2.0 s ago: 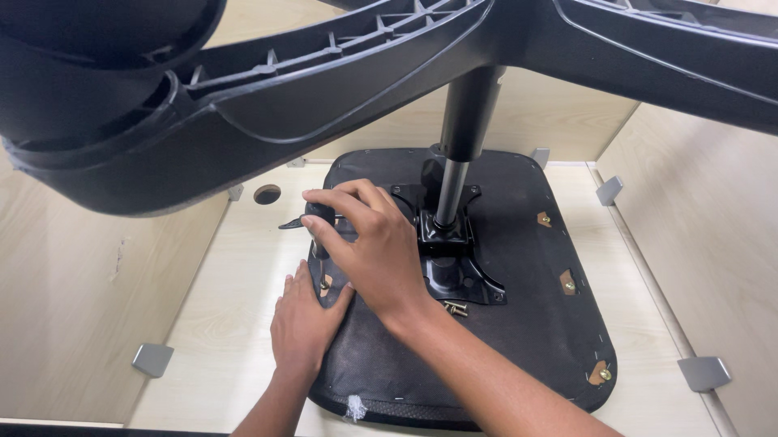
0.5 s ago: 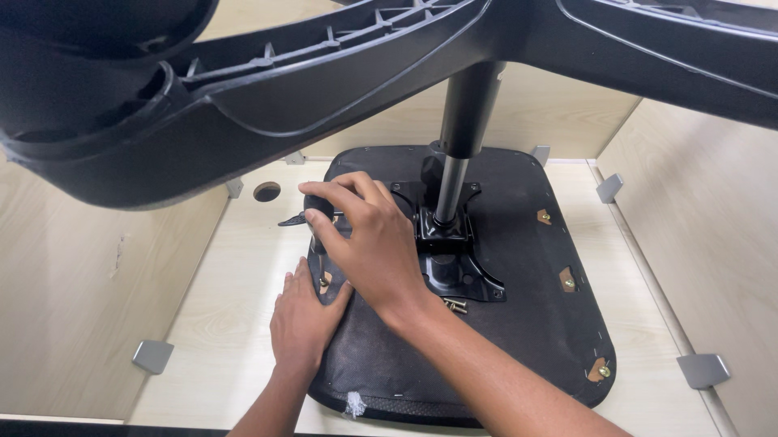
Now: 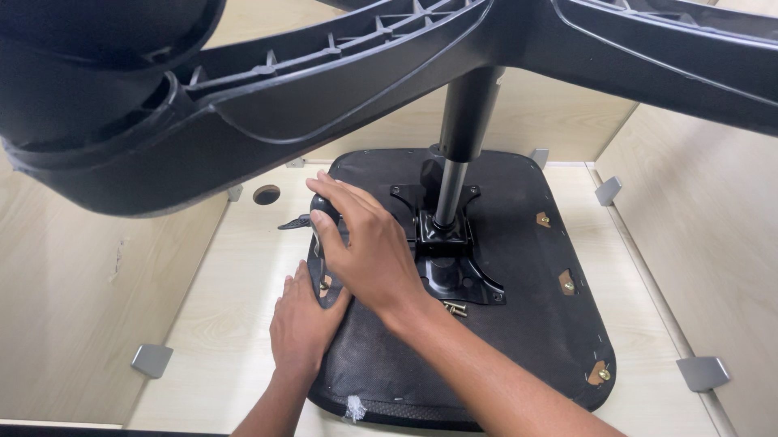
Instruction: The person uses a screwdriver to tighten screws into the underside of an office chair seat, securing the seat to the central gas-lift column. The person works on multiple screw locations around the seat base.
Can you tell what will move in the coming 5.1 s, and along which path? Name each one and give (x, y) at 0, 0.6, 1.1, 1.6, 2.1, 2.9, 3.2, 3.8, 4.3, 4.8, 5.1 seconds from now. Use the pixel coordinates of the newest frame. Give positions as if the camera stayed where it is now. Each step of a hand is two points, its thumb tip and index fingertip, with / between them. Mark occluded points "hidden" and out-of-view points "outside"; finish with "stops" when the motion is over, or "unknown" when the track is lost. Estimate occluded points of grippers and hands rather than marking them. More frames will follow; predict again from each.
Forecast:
right hand: (309, 211)/(307, 175) (311, 211)/(302, 181) (309, 216)/(304, 181) (317, 219)/(313, 197) (317, 219)/(322, 194) (304, 222)/(319, 199) (316, 210)/(313, 177) (310, 228)/(318, 202) (307, 229)/(315, 203) (305, 228)/(313, 207) (302, 221)/(303, 186)

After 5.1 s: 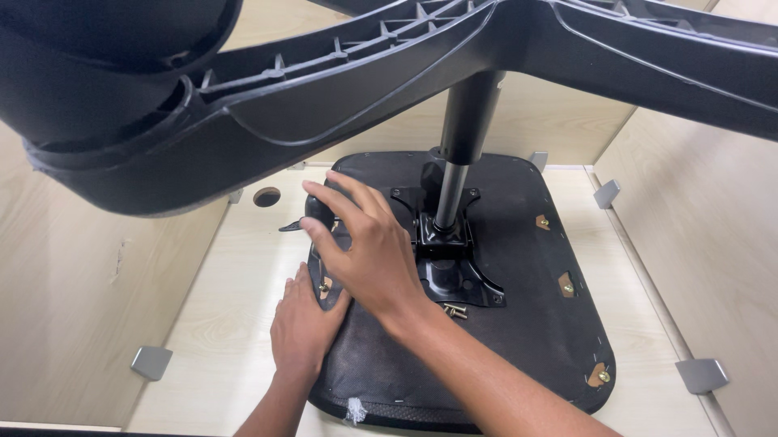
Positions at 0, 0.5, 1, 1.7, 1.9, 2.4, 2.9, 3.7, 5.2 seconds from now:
right hand: (305, 222)/(306, 187) (295, 225)/(302, 188) (297, 233)/(301, 207) (315, 219)/(308, 174) (304, 233)/(307, 205) (300, 234)/(310, 211) (300, 233)/(302, 213) (303, 229)/(302, 201) (304, 229)/(305, 204)

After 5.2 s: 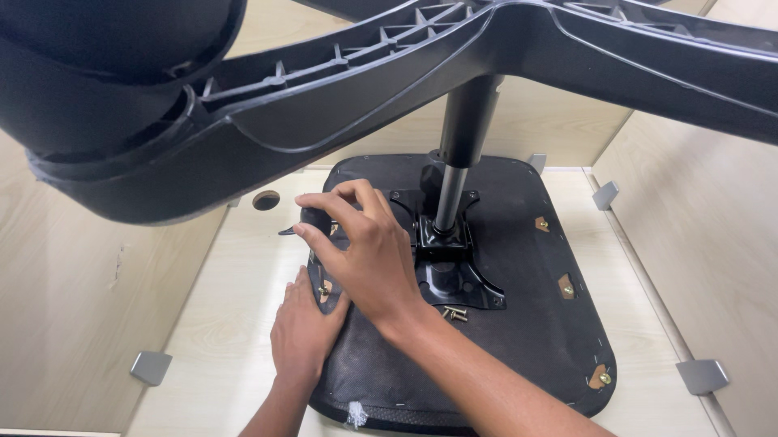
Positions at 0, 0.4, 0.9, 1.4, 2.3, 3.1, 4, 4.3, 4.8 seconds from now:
right hand: (303, 232)/(304, 207) (297, 231)/(302, 199) (295, 231)/(300, 199) (300, 227)/(300, 198) (305, 220)/(301, 187) (301, 227)/(307, 201) (307, 226)/(306, 202) (297, 229)/(298, 199) (297, 236)/(301, 211)

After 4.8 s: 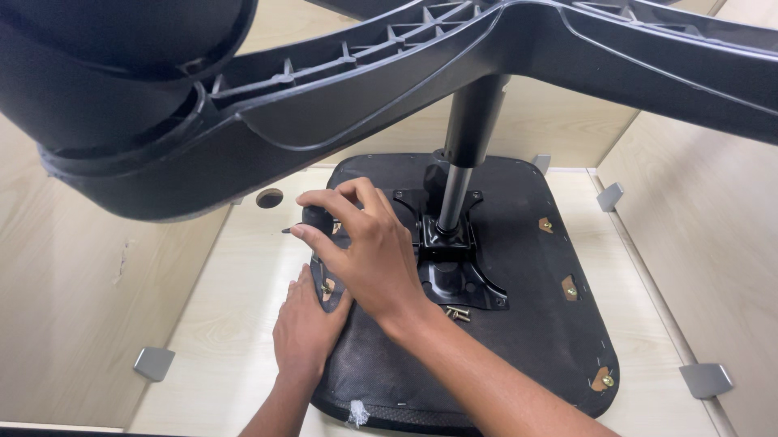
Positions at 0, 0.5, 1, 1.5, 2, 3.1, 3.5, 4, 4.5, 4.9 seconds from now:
right hand: (301, 234)/(305, 209) (298, 232)/(302, 202) (299, 234)/(305, 208) (310, 233)/(313, 209) (307, 231)/(309, 210) (320, 215)/(311, 169) (309, 222)/(306, 180) (311, 225)/(307, 179) (310, 223)/(307, 176) (308, 226)/(305, 202)

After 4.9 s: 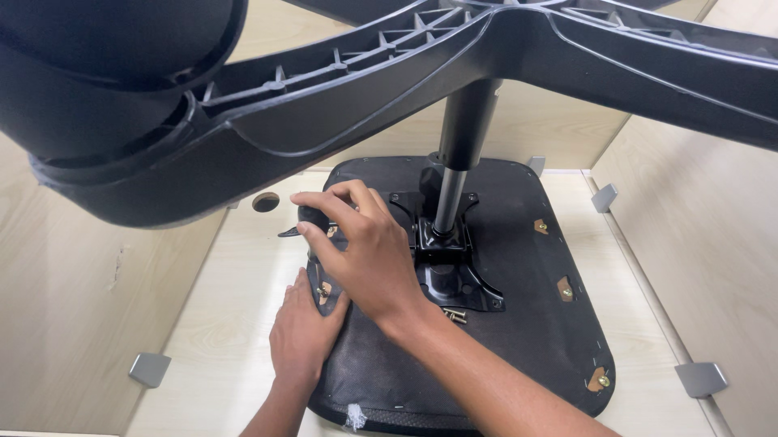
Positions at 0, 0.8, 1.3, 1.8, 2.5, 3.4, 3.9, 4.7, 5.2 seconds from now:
black-handled screwdriver: (314, 225) (316, 227) (317, 226) (315, 225) (312, 226) (307, 227) (324, 225) (396, 186) (393, 189)
brass screw: (322, 293) (322, 294) (322, 293) (323, 293) (322, 293) (322, 295) (323, 288) (409, 336) (429, 340)
left hand: (350, 291)/(300, 271) (351, 290)/(299, 272) (350, 291)/(299, 271) (350, 292)/(299, 272) (352, 291)/(299, 272) (350, 290)/(299, 270) (330, 289)/(315, 274) (403, 333)/(396, 325) (427, 350)/(429, 334)
right hand: (303, 230)/(300, 206) (300, 234)/(301, 207) (303, 234)/(304, 210) (301, 232)/(301, 207) (297, 238)/(299, 202) (288, 238)/(294, 199) (326, 226)/(317, 193) (388, 179)/(391, 143) (386, 181)/(389, 146)

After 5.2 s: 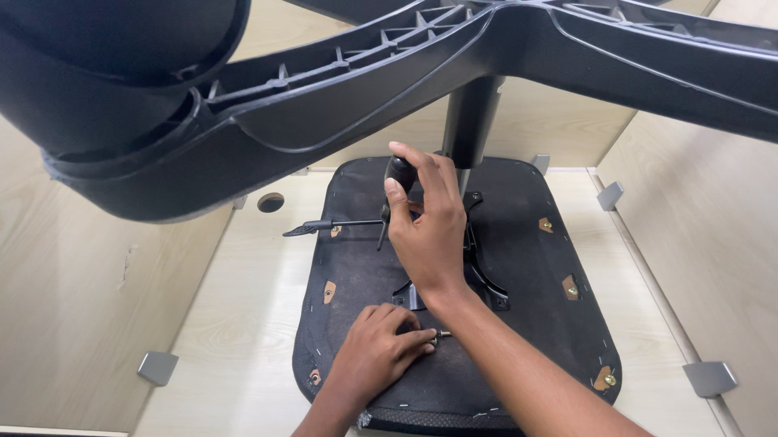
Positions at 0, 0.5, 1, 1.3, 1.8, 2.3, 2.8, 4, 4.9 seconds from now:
black-handled screwdriver: (395, 188) (386, 194) (384, 213) (382, 212) (382, 213) (381, 208) (381, 198) (382, 183) (373, 217)
left hand: (430, 350)/(432, 334) (415, 320)/(411, 306) (344, 274)/(321, 225) (317, 251)/(308, 212) (301, 253)/(299, 244) (342, 269)/(282, 245) (350, 269)/(321, 251) (340, 265)/(308, 239) (347, 257)/(325, 231)
right hand: (388, 180)/(391, 146) (386, 183)/(393, 156) (372, 209)/(373, 180) (369, 209)/(368, 181) (365, 208)/(367, 178) (365, 205)/(368, 175) (368, 196)/(373, 165) (380, 176)/(398, 153) (368, 221)/(379, 197)

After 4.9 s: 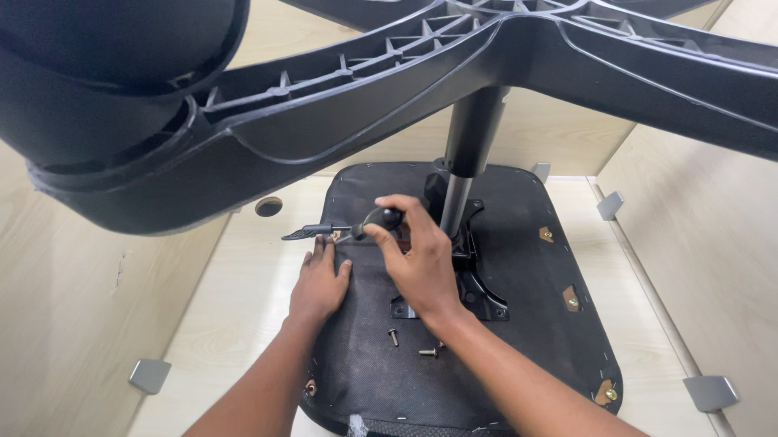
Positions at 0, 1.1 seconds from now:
black-handled screwdriver: (374, 223) (370, 187)
left hand: (348, 261)/(325, 235) (369, 269)/(333, 238)
right hand: (369, 227)/(381, 203) (362, 180)/(378, 166)

